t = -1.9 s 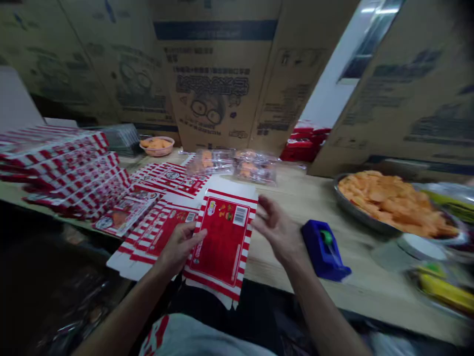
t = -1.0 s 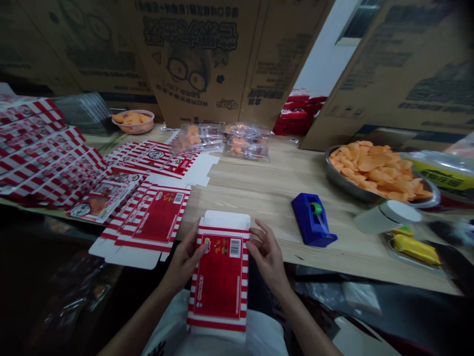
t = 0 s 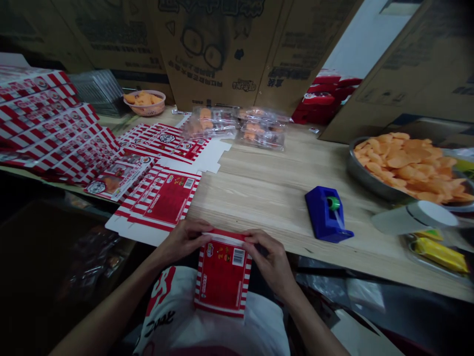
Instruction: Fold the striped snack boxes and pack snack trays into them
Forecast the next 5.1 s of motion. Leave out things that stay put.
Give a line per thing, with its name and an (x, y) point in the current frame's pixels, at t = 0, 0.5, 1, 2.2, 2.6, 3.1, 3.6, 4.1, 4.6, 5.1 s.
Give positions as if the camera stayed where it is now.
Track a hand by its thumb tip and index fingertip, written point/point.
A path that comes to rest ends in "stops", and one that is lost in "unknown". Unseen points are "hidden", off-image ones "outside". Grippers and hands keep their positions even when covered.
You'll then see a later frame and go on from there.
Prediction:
red striped snack box: (223, 274) (225, 272) (226, 276) (226, 273) (226, 271) (231, 273) (242, 268) (223, 262) (216, 274) (227, 267)
left hand: (211, 237)/(217, 232) (216, 229)/(217, 233) (217, 230)/(220, 235) (221, 227)/(211, 234) (213, 234)/(217, 229) (225, 236)/(223, 229) (238, 226)/(237, 222) (255, 220)/(250, 219) (255, 240)/(256, 240) (261, 236)/(262, 236)
right hand: (245, 245)/(243, 245) (247, 236)/(247, 244) (247, 237)/(253, 244) (247, 233)/(252, 244) (251, 243)/(251, 242) (285, 249)/(286, 233) (346, 223)/(345, 227) (343, 241)/(345, 249) (258, 247)/(265, 252) (267, 252)/(251, 245)

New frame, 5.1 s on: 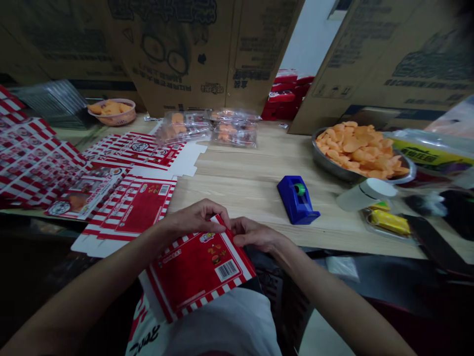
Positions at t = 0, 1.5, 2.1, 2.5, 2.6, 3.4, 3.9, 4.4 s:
red striped snack box: (196, 267) hidden (204, 204) (203, 209) (203, 209) (204, 210) (202, 209) (211, 228)
clear wrapped snack tray: (235, 119) (232, 115) (247, 177) (245, 181) (243, 180) (242, 188) hidden hidden
right hand: (232, 245)/(223, 241) (238, 126)/(233, 126) (248, 195)/(238, 195) (239, 200)/(235, 204) (237, 193)/(233, 196) (236, 173)/(230, 173) (226, 181)/(223, 190) (236, 210)/(251, 210)

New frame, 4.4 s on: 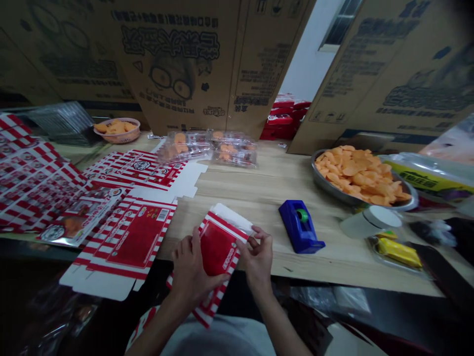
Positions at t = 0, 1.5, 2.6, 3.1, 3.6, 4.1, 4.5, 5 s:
red striped snack box: (211, 259) (204, 333) (205, 333) (207, 331) (211, 328) (215, 324) stops
left hand: (220, 268)/(197, 228) (197, 285)/(192, 285) (196, 279)/(201, 277) (201, 270)/(205, 275) (208, 266)/(208, 276) (217, 265)/(217, 271) (211, 273)/(217, 265) (207, 269)/(212, 261)
right hand: (238, 240)/(253, 239) (228, 277)/(228, 283) (221, 279)/(223, 277) (226, 270)/(230, 278) (229, 269)/(238, 276) (234, 267)/(236, 273) (236, 274)/(233, 270) (236, 264)/(235, 264)

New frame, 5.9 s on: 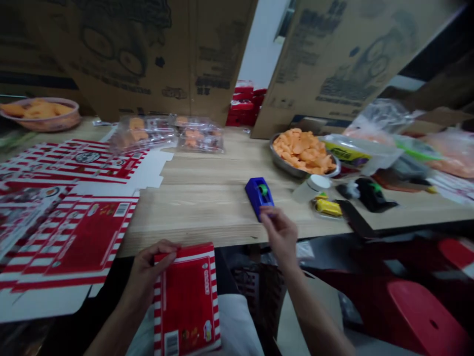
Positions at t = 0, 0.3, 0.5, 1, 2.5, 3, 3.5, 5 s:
red striped snack box: (187, 302) (195, 295) (194, 294) (197, 298) (194, 268) (49, 230) outside outside
red striped snack box: (80, 239) (80, 239) (80, 239) (80, 239) (80, 239) (80, 239) (101, 234) (163, 248)
left hand: (178, 252)/(175, 254) (188, 252)/(187, 253) (188, 253)/(184, 253) (197, 253)/(192, 249) (169, 255)/(186, 239) (20, 276)/(50, 209) (109, 237)/(75, 213) (145, 248)/(154, 232)
right hand: (260, 216)/(260, 215) (274, 205)/(274, 208) (273, 205)/(275, 208) (279, 219)/(282, 224) (200, 254)/(201, 252) (178, 193)/(172, 185) (101, 199)/(102, 199) (181, 248)/(179, 243)

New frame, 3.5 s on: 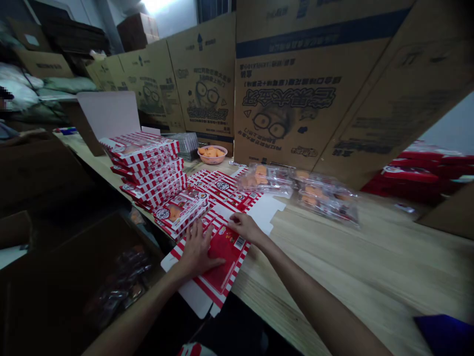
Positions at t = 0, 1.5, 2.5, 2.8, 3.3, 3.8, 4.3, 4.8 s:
red striped snack box: (218, 252) (289, 329) outside outside outside outside outside outside
left hand: (221, 258)/(210, 225) (272, 313)/(275, 294) (273, 320)/(275, 302) (276, 316)/(271, 306) (276, 317)/(269, 304) (272, 325)/(271, 327) (280, 322)/(278, 330) (279, 321)/(277, 332)
right hand: (229, 224)/(228, 223) outside/(311, 342) outside/(328, 340) outside/(335, 341) outside/(325, 341) outside (329, 355)/outside outside

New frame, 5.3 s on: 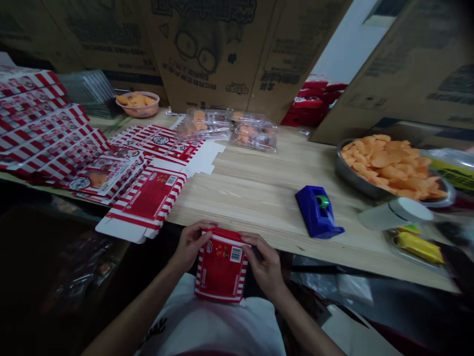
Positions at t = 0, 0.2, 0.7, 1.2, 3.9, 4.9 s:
red striped snack box: (221, 265) (230, 264) (231, 246) (207, 262) hidden (214, 213)
clear wrapped snack tray: (254, 134) (254, 134) (254, 134) (254, 134) (251, 126) (264, 198)
left hand: (211, 234)/(214, 230) (218, 230)/(219, 231) (224, 211)/(223, 205) (235, 213)/(231, 213) unknown
right hand: (243, 248)/(236, 242) (275, 242)/(274, 224) (333, 220)/(330, 224) (338, 238)/(340, 243) (261, 134)/(256, 133) (257, 226)/(252, 222)

